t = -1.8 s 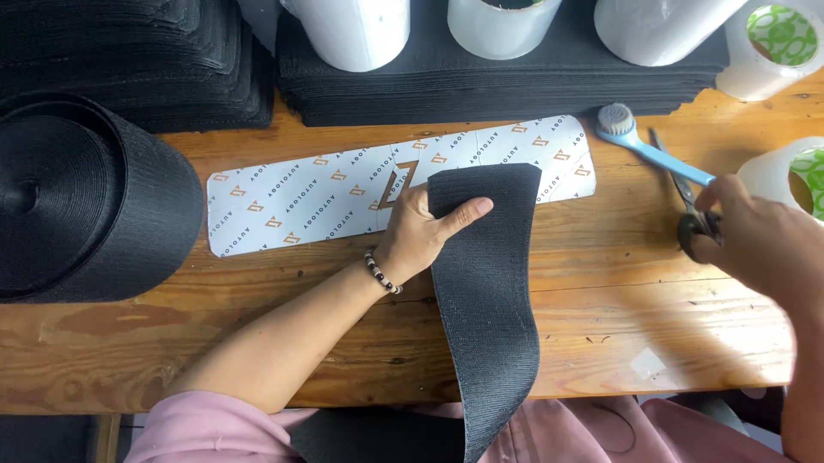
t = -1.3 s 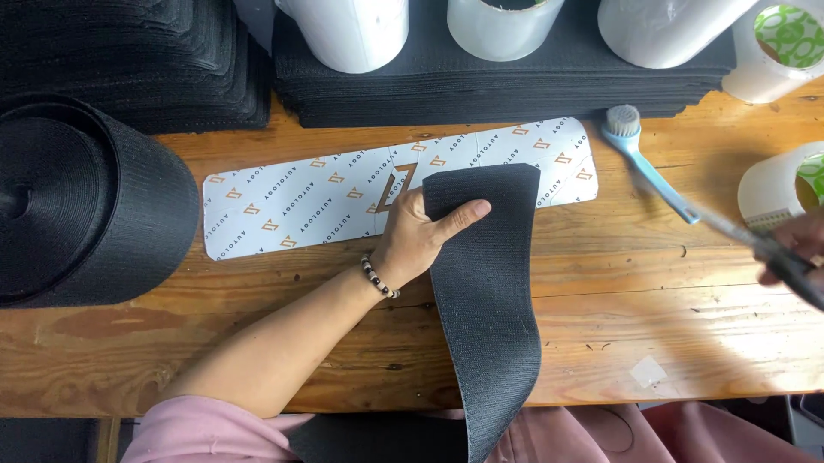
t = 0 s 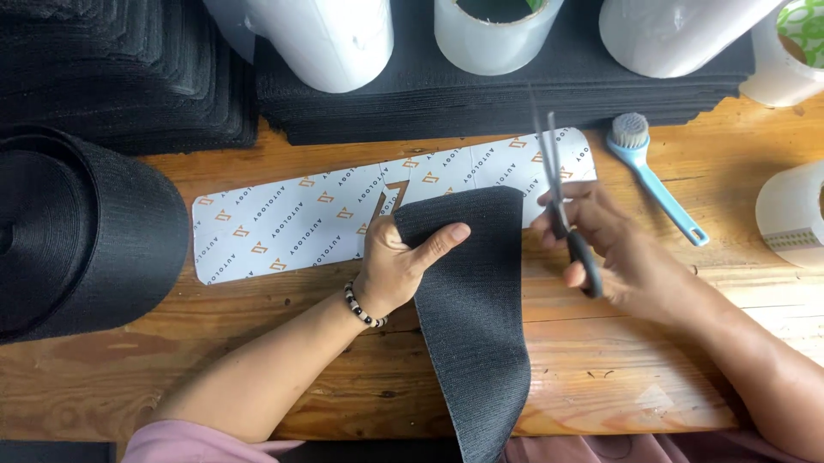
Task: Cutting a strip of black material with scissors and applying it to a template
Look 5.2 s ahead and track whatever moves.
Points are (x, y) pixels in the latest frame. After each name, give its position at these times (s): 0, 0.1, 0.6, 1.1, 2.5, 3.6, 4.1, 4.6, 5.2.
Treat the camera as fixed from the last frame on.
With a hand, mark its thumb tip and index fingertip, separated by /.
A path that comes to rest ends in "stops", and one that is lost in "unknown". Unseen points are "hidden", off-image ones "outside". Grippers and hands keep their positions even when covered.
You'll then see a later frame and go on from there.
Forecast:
black ribbed fabric strip: (479, 350) (480, 348) (479, 348) (481, 350) (481, 352) (481, 351) (482, 360) (492, 379) (498, 378)
black-handled scissors: (559, 206) (545, 219) (536, 231) (536, 231) (539, 230) (537, 226) (589, 191) (581, 184) (569, 181)
left hand: (463, 233)/(449, 240) (463, 234)/(453, 242) (463, 237)/(431, 259) (464, 238)/(450, 249) (465, 239)/(454, 244) (464, 239)/(459, 238) (467, 241)/(456, 243) (473, 242)/(472, 230) (429, 221)/(493, 204)
right hand: (570, 279)/(541, 239) (558, 297)/(537, 250) (538, 309)/(546, 255) (541, 307)/(556, 256) (541, 306)/(560, 255) (538, 301)/(564, 252) (576, 257)/(596, 225) (555, 242)/(552, 232) (541, 233)/(552, 234)

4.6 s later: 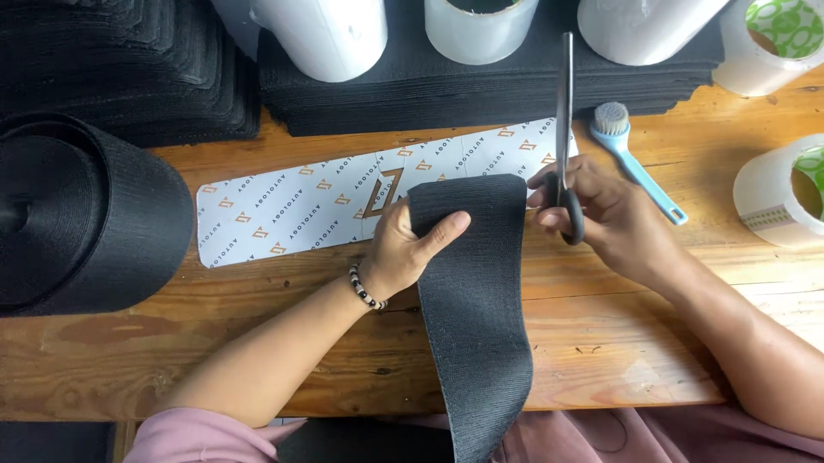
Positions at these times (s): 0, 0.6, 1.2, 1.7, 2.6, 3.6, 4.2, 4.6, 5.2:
black ribbed fabric strip: (482, 345) (489, 347) (563, 349) (523, 348) (515, 336) (521, 337) stops
black-handled scissors: (564, 161) (554, 160) (471, 192) (539, 186) (526, 214) (527, 221) stops
left hand: (462, 215)/(462, 206) (421, 193)/(481, 179) (470, 221)/(460, 218) (468, 208)/(459, 195) (465, 225)/(463, 204) (476, 234)/(479, 212) stops
right hand: (541, 216)/(538, 208) (529, 211)/(539, 212) (490, 253)/(501, 246) (525, 241)/(529, 224) (534, 267)/(548, 222) (537, 282)/(550, 236) (535, 282)/(549, 236) (534, 281)/(550, 236) (536, 278)/(556, 232)

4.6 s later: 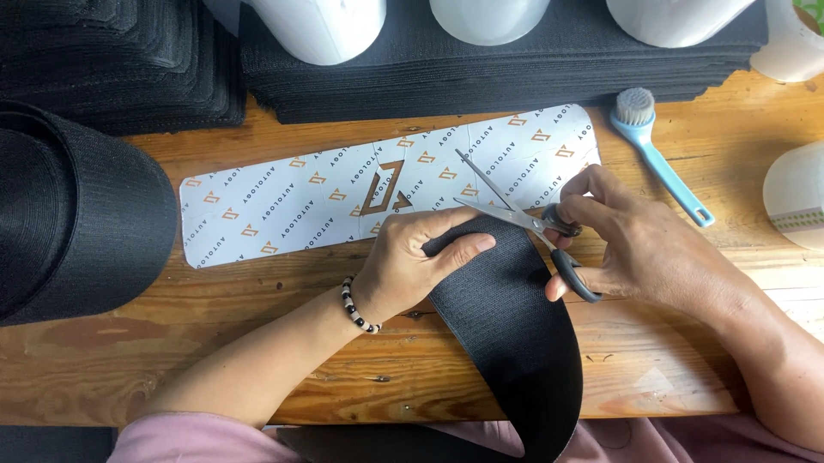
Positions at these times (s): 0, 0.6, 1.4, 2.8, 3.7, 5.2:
black ribbed fabric strip: (534, 360) (535, 361) (534, 361) (534, 362) (534, 362) (482, 359)
black-handled scissors: (538, 225) (540, 224) (539, 227) (540, 227) (573, 185) (577, 155)
left hand: (486, 244)/(489, 221) (487, 247)/(490, 220) (487, 246)/(487, 229) (486, 246)/(487, 230) (486, 244)/(497, 215) (462, 229)/(482, 194)
right hand: (545, 292)/(564, 243) (547, 288)/(571, 238) (548, 291)/(569, 242) (553, 293)/(579, 246) (578, 251)/(590, 211) (611, 203)/(626, 164)

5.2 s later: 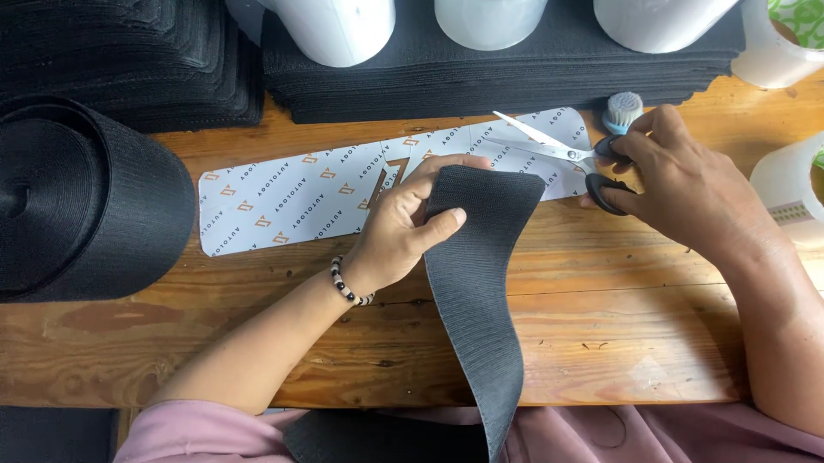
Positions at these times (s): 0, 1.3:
black ribbed fabric strip: (483, 332) (485, 312)
black-handled scissors: (573, 154) (623, 148)
light blue brush: (626, 121) (643, 138)
left hand: (465, 211)/(484, 179) (452, 185)/(461, 148)
right hand: (605, 199)/(619, 163) (642, 181)/(672, 152)

